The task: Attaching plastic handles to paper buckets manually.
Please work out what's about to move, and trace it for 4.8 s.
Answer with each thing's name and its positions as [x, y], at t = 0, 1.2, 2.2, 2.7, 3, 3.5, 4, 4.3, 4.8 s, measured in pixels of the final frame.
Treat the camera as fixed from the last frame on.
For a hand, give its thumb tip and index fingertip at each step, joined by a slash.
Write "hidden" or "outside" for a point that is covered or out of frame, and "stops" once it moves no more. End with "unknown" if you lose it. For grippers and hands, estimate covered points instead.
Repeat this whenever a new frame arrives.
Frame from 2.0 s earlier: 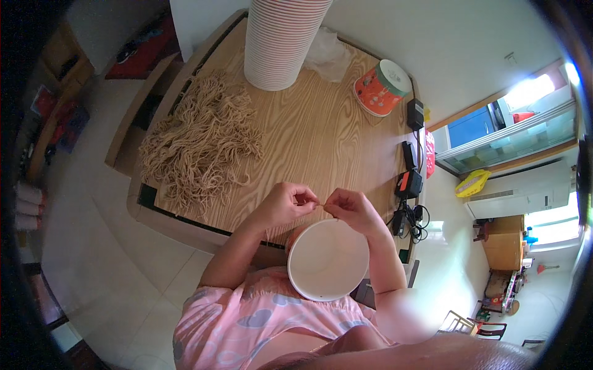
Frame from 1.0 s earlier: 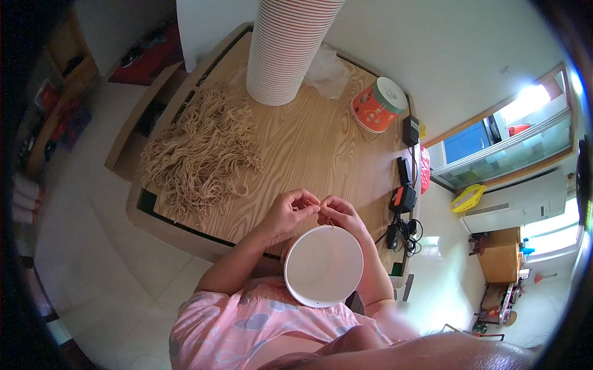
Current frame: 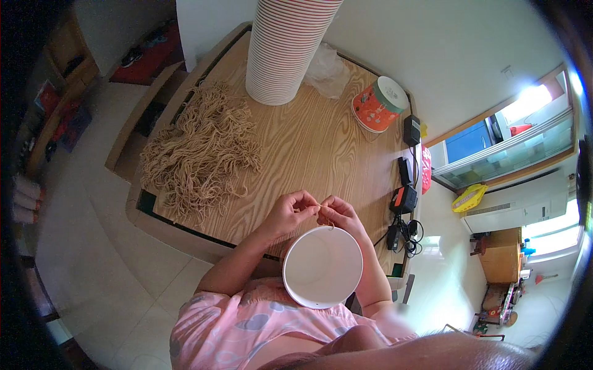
orange paper bucket with white interior: [322, 265] [322, 267] [323, 265] [315, 262] [316, 262] [317, 268] [320, 278] [319, 283] [321, 284]
tan string handle: [321, 206] [322, 208] [328, 204] [312, 201] [326, 213] [316, 220] [322, 243] [326, 244] [330, 239]
left hand: [317, 208]/[316, 207] [317, 199]/[321, 203] [318, 202]/[317, 201] [293, 187]/[290, 188] [313, 204]/[316, 189] [316, 211]/[314, 212] [316, 237]/[313, 233] [322, 234]/[321, 232] [324, 233]/[325, 231]
right hand: [326, 207]/[324, 211] [327, 211]/[327, 212] [331, 201]/[328, 204] [332, 216]/[330, 218] [331, 211]/[329, 215] [335, 236]/[339, 233] [340, 263]/[346, 261] [336, 239]/[332, 243] [331, 236]/[328, 239]

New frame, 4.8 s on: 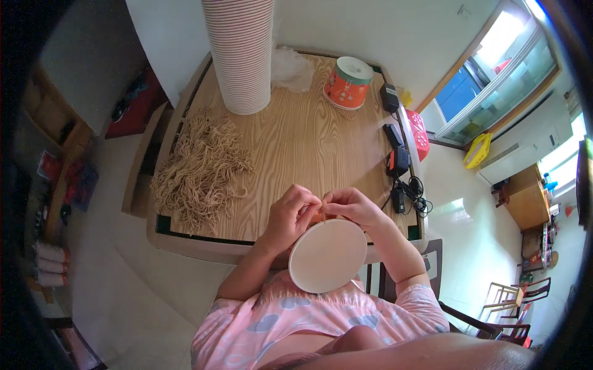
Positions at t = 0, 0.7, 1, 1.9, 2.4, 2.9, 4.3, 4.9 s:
orange paper bucket with white interior: [327, 253] [328, 251] [327, 253] [320, 255] [320, 253] [321, 248] [318, 246] [316, 245]
tan string handle: [323, 209] [322, 208] [322, 212] [319, 211] [319, 212] [321, 217] [323, 233] [321, 233]
left hand: [317, 205]/[315, 202] [314, 207]/[311, 204] [313, 212]/[310, 208] [316, 211]/[316, 211] [312, 213]/[311, 210] [315, 215]/[316, 210] [316, 232]/[318, 226] [311, 228]/[314, 223]
right hand: [324, 206]/[323, 209] [324, 207]/[325, 209] [327, 205]/[328, 207] [321, 211]/[321, 213] [327, 220]/[327, 213] [330, 226]/[329, 220] [332, 244]/[328, 233] [332, 240]/[331, 231]

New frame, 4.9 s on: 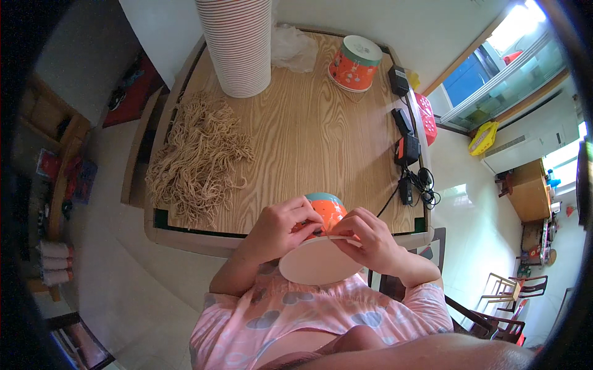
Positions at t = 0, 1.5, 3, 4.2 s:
orange paper bucket with white interior: [321, 245] [320, 247] [315, 199] [320, 215]
tan string handle: [325, 233] [330, 227] [301, 204] [372, 196]
left hand: [315, 226]/[318, 221] [318, 235]/[322, 227] [282, 174]/[281, 170] [330, 263]/[333, 258]
right hand: [338, 240]/[337, 232] [337, 223]/[335, 219] [329, 248]/[324, 221] [418, 131]/[406, 128]

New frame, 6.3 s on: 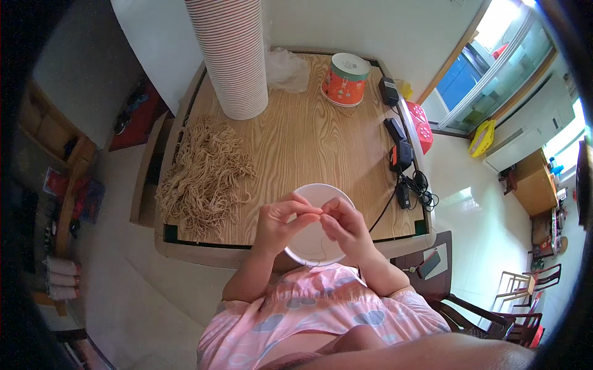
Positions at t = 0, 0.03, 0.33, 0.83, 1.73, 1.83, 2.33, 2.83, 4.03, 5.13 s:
orange paper bucket with white interior: [317, 227] [317, 227] [317, 227] [317, 227] [317, 227] [317, 227] [317, 227] [317, 227] [331, 244] [333, 248]
left hand: [316, 221]/[317, 210] [316, 220]/[318, 208] [319, 223]/[319, 213] [318, 226]/[314, 220] [319, 215]/[308, 217] [317, 213]/[308, 217] [314, 220]/[308, 219] [308, 217]/[309, 212] [312, 216]/[311, 209] [314, 211]/[317, 208]

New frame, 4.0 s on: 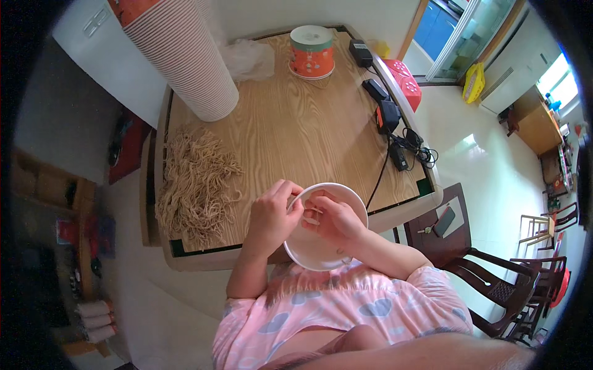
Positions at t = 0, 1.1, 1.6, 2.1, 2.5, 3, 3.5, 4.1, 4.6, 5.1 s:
orange paper bucket with white interior: [324, 227] [327, 230] [317, 231] [319, 229] [323, 229] [321, 240] [327, 232] [331, 230] stops
tan string handle: [315, 220] [311, 211] [334, 254] [322, 220] [336, 240] [334, 249] [333, 243] [310, 177] stops
left hand: [298, 201]/[296, 195] [299, 196]/[302, 192] [290, 171]/[292, 171] [293, 177]/[296, 177] [293, 180]/[296, 181] [297, 181]/[300, 180] [307, 189]/[307, 193] [307, 176]/[305, 175] [313, 180]/[310, 180] [313, 180]/[310, 181]
right hand: [314, 197]/[312, 198] [312, 199]/[307, 199] [277, 215]/[268, 205] [310, 187]/[309, 181] [315, 226]/[301, 210] [283, 226]/[278, 221] [285, 193]/[279, 190] [309, 176]/[313, 178] [314, 165]/[312, 160] [316, 172]/[316, 173]

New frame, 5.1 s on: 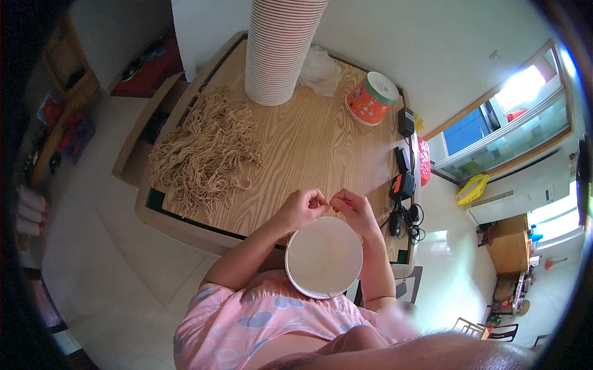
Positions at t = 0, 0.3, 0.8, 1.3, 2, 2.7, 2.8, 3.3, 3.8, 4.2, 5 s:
right hand: [334, 203]/[333, 204] [332, 202]/[337, 207] [337, 206]/[334, 192] [338, 200]/[337, 194] [334, 206]/[332, 199] [334, 203]/[332, 197] [335, 201]/[334, 198] [334, 204]/[335, 198] [335, 201]/[332, 195] [336, 199]/[334, 196] [327, 200]/[327, 202]

